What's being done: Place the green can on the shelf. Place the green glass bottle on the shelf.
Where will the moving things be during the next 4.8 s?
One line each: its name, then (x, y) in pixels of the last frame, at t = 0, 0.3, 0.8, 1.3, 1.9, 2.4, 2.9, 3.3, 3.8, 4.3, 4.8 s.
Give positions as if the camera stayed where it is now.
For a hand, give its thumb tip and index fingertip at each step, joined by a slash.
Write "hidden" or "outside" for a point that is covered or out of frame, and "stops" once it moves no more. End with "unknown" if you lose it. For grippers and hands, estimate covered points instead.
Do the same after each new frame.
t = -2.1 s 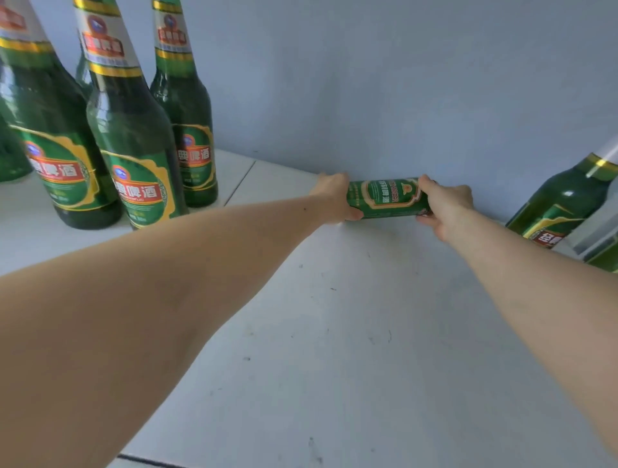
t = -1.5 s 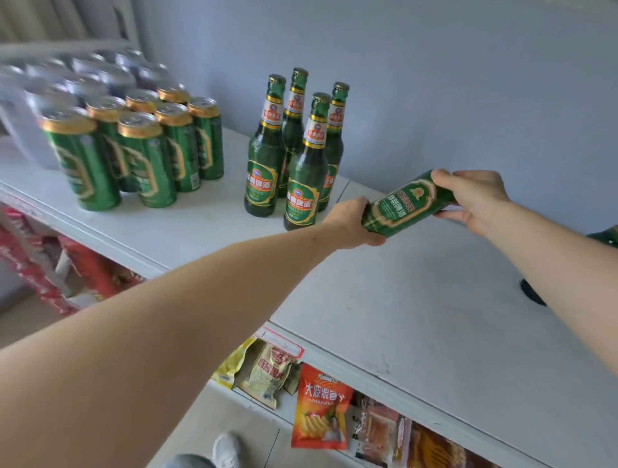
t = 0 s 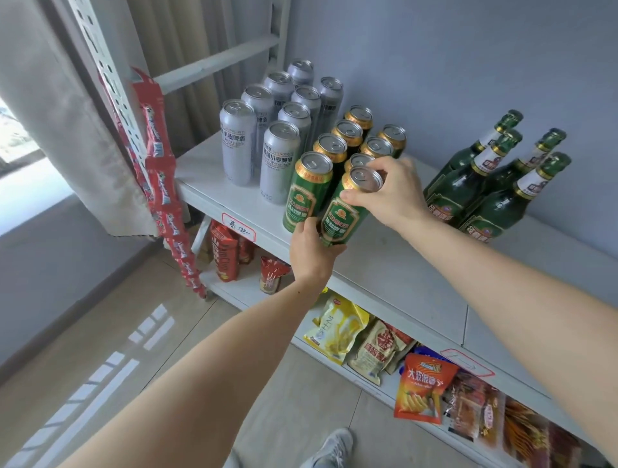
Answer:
green beer can: (348, 207) (342, 213) (340, 212) (336, 210) (322, 209) stops
left hand: (344, 245)/(321, 226) (339, 248)/(316, 232) (335, 250)/(311, 235) (327, 254)/(311, 238) (403, 279)/(390, 265) outside/(601, 349) outside outside outside outside outside
right hand: (342, 193)/(367, 166) (336, 204)/(356, 174) (330, 204)/(352, 176) (329, 207)/(353, 176) (451, 259)/(472, 246) outside outside outside outside outside outside

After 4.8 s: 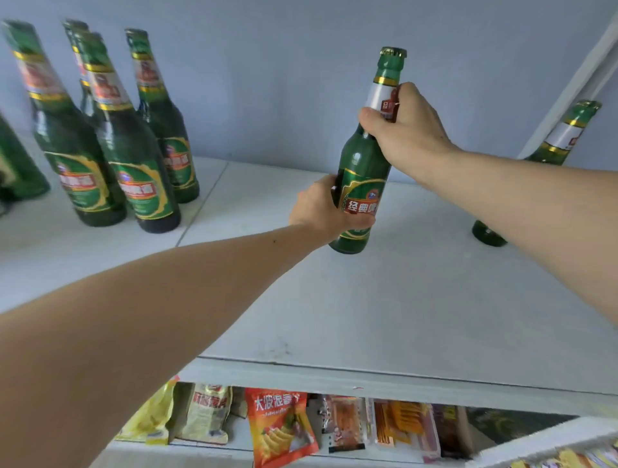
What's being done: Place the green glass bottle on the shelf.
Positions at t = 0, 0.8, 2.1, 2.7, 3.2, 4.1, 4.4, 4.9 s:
green glass beer bottle: (365, 169) (10, 169) (17, 173) (13, 177) stops
green glass beer bottle: (531, 174) (531, 174) (531, 174) (531, 174) (531, 174) (532, 184) (533, 183) (478, 182)
left hand: (376, 221)/(349, 187) (24, 239)/(14, 188) (31, 231)/outside (91, 250)/(71, 236) (368, 240)/(346, 225) (523, 219)/(487, 186) (529, 217)/(503, 194) (473, 225)/(446, 196)
right hand: (367, 106)/(378, 104) outside outside (43, 156)/(103, 143) (407, 205)/(440, 197) (536, 148)/(563, 139) (543, 138)/(555, 135) (482, 123)/(496, 126)

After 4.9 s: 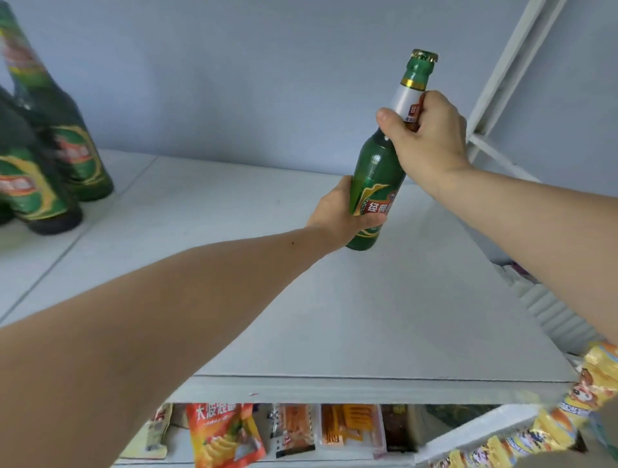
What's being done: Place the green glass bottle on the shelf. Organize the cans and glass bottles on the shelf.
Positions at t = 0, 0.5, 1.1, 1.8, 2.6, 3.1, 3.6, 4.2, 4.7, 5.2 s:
green glass beer bottle: (382, 169) outside outside outside outside outside stops
left hand: (387, 215)/(365, 186) (113, 230)/(82, 187) outside outside outside outside outside outside outside outside
right hand: (380, 106)/(400, 110) outside/(73, 76) outside outside outside outside outside outside outside outside

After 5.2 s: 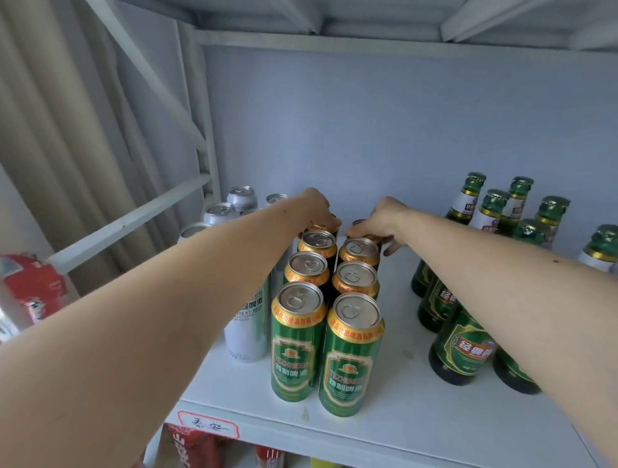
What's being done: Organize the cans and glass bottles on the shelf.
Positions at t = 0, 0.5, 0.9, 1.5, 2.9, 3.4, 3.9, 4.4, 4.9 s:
green beer can: (359, 255) (359, 255) (359, 255) (359, 255) (362, 247) (364, 239) stops
green beer can: (317, 246) (317, 246) (317, 246) (317, 246) (317, 240) (319, 232) stops
green beer can: (367, 233) (364, 230) (365, 228) (364, 225) (367, 216) stops
green beer can: (323, 225) (321, 222) (322, 222) (323, 211) stops
left hand: (340, 223)/(326, 213) (338, 215)/(328, 207) (340, 208)/(328, 204) (335, 217)/(311, 211) (333, 231)/(318, 214) (327, 246)/(309, 242) (326, 277)/(319, 250) (328, 256)/(315, 237) (330, 256)/(318, 231)
right hand: (343, 236)/(367, 228) (347, 223)/(368, 215) (352, 213)/(371, 214) (345, 216)/(370, 215) (350, 234)/(376, 232) (354, 241)/(378, 240) (338, 284)/(355, 265) (347, 268)/(368, 262) (346, 263)/(367, 247)

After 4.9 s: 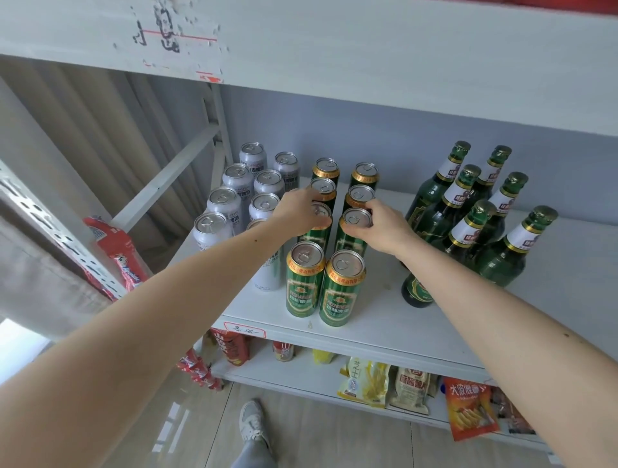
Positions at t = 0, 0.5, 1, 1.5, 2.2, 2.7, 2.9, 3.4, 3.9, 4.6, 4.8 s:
green beer can: (341, 288) (342, 288) (344, 281) (348, 273) (339, 279) stops
green beer can: (304, 280) (304, 280) (305, 278) (310, 265) stops
silver beer can: (212, 234) (212, 234) (212, 234) (212, 234) (212, 234) (212, 252) (212, 252) (213, 255) (218, 253) stops
left hand: (330, 220)/(320, 196) (317, 255)/(314, 229) (317, 271)/(314, 232) (321, 259)/(321, 223) (286, 246)/(284, 212) (222, 251)/(224, 214) (220, 251)/(223, 219) (210, 248)/(215, 224) (218, 196)/(213, 183) (233, 207)/(231, 187) (235, 212)/(235, 192)
right hand: (342, 226)/(360, 210) (330, 279)/(342, 244) (336, 278)/(348, 255) (341, 269)/(352, 234) (323, 260)/(339, 219) (245, 251)/(264, 217) (245, 250)/(266, 226) (242, 260)/(267, 245) (244, 221)/(272, 212) (250, 217)/(265, 189) (253, 221)/(267, 191)

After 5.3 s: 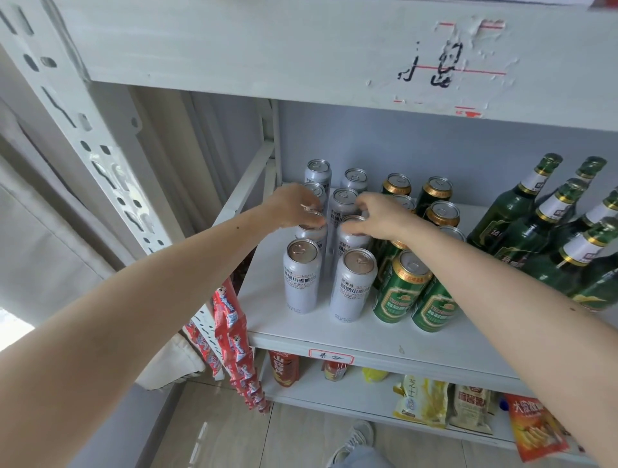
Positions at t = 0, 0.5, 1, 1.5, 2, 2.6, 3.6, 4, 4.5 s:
silver beer can: (345, 203) (341, 203) (347, 205) (352, 205) (356, 205) stops
silver beer can: (318, 173) (318, 173) (318, 173) (318, 173) (318, 173) (321, 175) (327, 181) (327, 180) (326, 174)
left hand: (326, 223)/(317, 209) (322, 202)/(314, 192) (323, 203)/(315, 191) (331, 204)/(324, 185) (325, 172)/(315, 168) (331, 172)/(324, 153) (338, 183)/(329, 167) (335, 175)/(325, 157) (356, 188)/(340, 184)
right hand: (339, 227)/(353, 208) (329, 208)/(344, 192) (340, 207)/(351, 189) (346, 209)/(360, 194) (342, 209)/(361, 193) (343, 184)/(361, 176) (355, 184)/(371, 182) (367, 171)/(372, 167) (391, 192)/(400, 187)

